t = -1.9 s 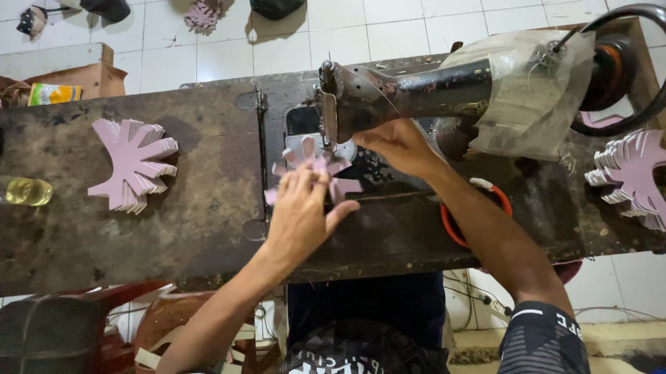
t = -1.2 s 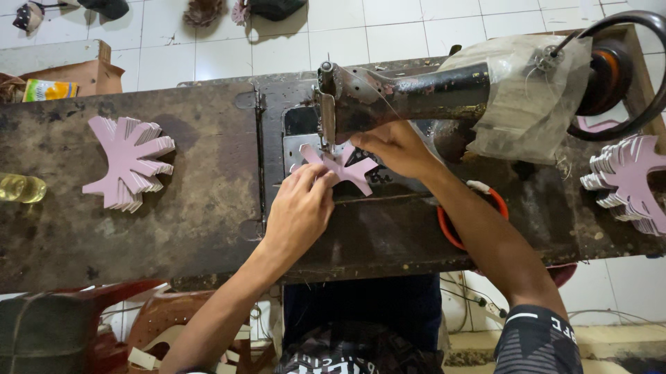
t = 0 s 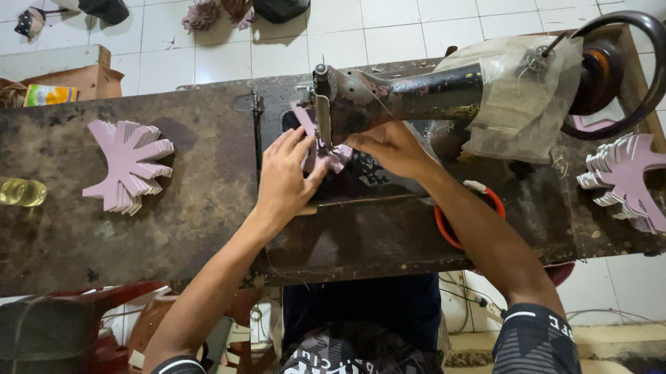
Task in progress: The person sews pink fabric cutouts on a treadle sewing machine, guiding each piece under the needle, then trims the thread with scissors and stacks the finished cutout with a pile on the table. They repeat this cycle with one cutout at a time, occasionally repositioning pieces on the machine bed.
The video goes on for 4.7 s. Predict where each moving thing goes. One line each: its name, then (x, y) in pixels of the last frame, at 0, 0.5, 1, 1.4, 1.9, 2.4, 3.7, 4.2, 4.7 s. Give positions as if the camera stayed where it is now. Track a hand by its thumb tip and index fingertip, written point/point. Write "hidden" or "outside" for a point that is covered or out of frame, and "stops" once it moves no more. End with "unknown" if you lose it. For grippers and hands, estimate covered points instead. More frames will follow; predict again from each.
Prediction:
pink fan-shaped fabric cutout: (315, 145) (315, 148) (306, 118) (317, 172) (325, 169) (324, 161) (314, 151) (297, 119) (302, 173)
left hand: (324, 162)/(311, 136) (326, 166)/(327, 135) (320, 161)/(319, 134) (351, 212)/(319, 180) (331, 198)/(327, 176) (329, 195)/(328, 168) (323, 167)/(322, 137) (318, 163)/(313, 140) (346, 205)/(317, 176)
right hand: (352, 142)/(354, 152) (353, 141)/(351, 148) (354, 141)/(352, 149) (354, 142)/(368, 159) (350, 142)/(373, 155) (348, 141)/(366, 154) (350, 141)/(360, 153) (350, 142)/(362, 159) (347, 141)/(365, 156)

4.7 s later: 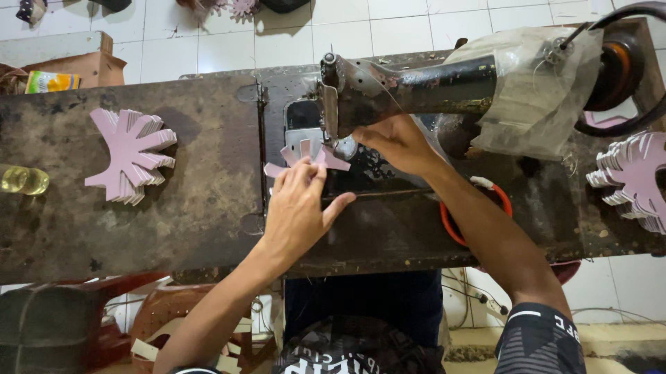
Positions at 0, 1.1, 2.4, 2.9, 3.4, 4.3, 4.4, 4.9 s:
pink fan-shaped fabric cutout: (307, 166) (301, 135) (299, 107) (302, 103) stops
pink fan-shaped fabric cutout: (124, 152) (124, 152) (124, 152) (113, 150) (316, 214) (340, 194) (340, 193) (340, 185)
left hand: (351, 199)/(321, 169) (307, 158)/(310, 146) (310, 165)/(301, 131) (118, 157)/(88, 156) (308, 209)/(311, 190) (331, 190)/(329, 158) (331, 189)/(329, 157) (331, 183)/(327, 157)
right hand: (353, 134)/(371, 149) (355, 134)/(369, 150) (648, 47)/(655, 37) (312, 244)/(308, 203) (348, 215)/(348, 176) (356, 111)/(352, 94) (362, 112)/(363, 103) (425, 184)/(431, 141)

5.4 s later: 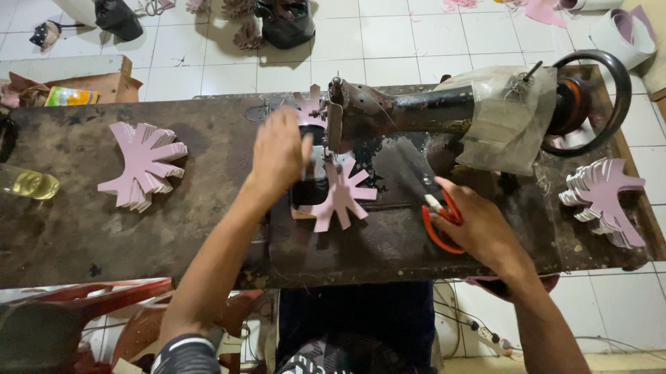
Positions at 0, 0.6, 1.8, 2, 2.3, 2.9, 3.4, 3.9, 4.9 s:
pink fan-shaped fabric cutout: (308, 112) (319, 99) (305, 96) (253, 55) (329, 198) outside (632, 195) (620, 195) (607, 195)
orange-handled scissors: (434, 199) (390, 176) (392, 177) (411, 183) (446, 194) stops
left hand: (310, 140)/(294, 118) (307, 78)/(298, 80) (288, 73)/(284, 76) (226, 66)/(221, 69) (308, 206)/(309, 199) (538, 241)/(539, 230) (591, 197)/(586, 190) (576, 190)/(568, 192) (357, 216)/(350, 195)
right hand: (430, 216)/(436, 175) (378, 198)/(392, 165) (383, 190)/(400, 174) (405, 194)/(417, 168) (393, 238)/(399, 207) outside (646, 222)/(658, 204) (618, 236)/(631, 215) (418, 216)/(426, 192)

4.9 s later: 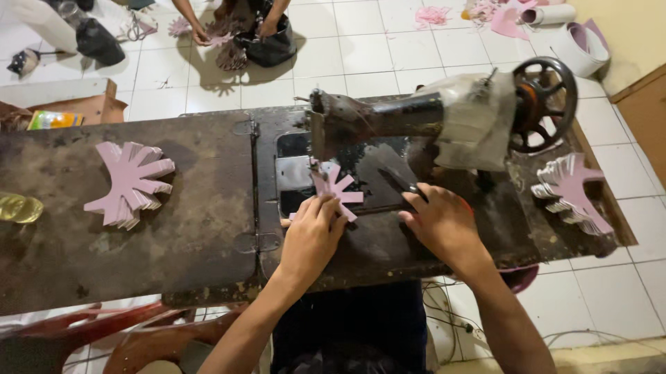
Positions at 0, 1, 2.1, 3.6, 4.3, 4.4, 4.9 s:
pink fan-shaped fabric cutout: (333, 194) (323, 195) (304, 166) (317, 194) (321, 191) stops
left hand: (344, 219)/(336, 198) (346, 207)/(337, 183) (300, 190)/(300, 170) (347, 218)/(324, 188) (331, 211)/(334, 187) (329, 212)/(333, 188) (335, 214)/(334, 189)
right hand: (402, 216)/(407, 192) (348, 159)/(345, 161) (345, 158)/(344, 163) (346, 157)/(340, 158) stops

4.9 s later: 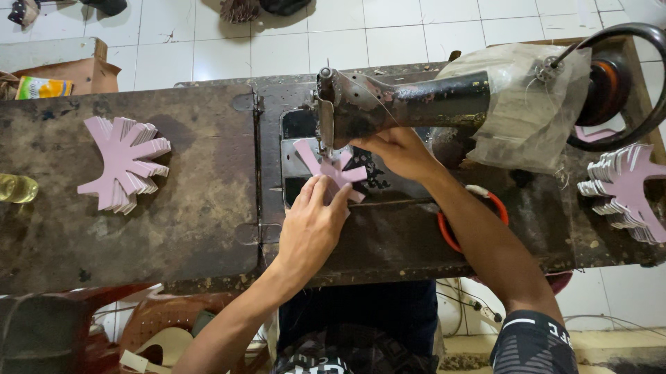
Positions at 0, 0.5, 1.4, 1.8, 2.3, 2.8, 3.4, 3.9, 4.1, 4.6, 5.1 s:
pink fan-shaped fabric cutout: (332, 176) (331, 168) (317, 149) (313, 144) (298, 160) (321, 180) (324, 173) (319, 159) (311, 156) (311, 142) (297, 125)
left hand: (345, 213)/(345, 185) (356, 201)/(346, 175) (323, 171)/(317, 141) (324, 165)/(325, 138) (333, 196)/(307, 165) (346, 205)/(339, 179) (355, 208)/(349, 184) (333, 197)/(324, 177) (308, 182)/(307, 162) (321, 167)/(317, 139) (319, 162)/(316, 142)
right hand: (358, 143)/(353, 143) (358, 142)/(350, 139) (360, 139)/(347, 130) (358, 143)/(349, 131) (361, 143)/(354, 147) (359, 143)/(352, 144) (355, 143)/(350, 141) (359, 144)/(355, 149) (358, 141)/(354, 148) (357, 141)/(347, 126) (357, 141)/(348, 136)

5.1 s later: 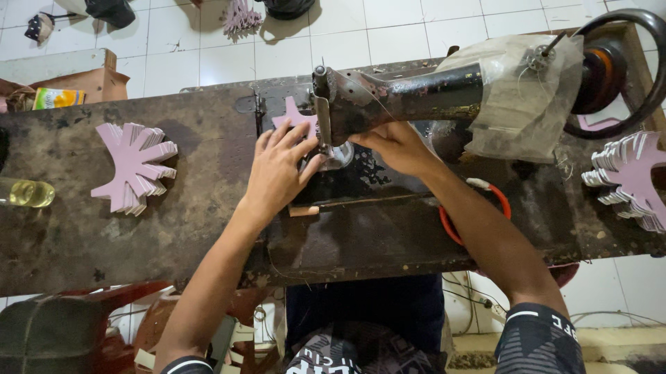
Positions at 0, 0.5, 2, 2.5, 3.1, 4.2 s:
pink fan-shaped fabric cutout: (298, 124) (306, 180) (316, 151) (318, 151) (312, 141) (333, 176)
left hand: (320, 160)/(316, 139) (351, 211)/(325, 182) (323, 192)/(317, 171) (318, 165)/(316, 137) (326, 162)/(323, 139) (331, 198)/(331, 183)

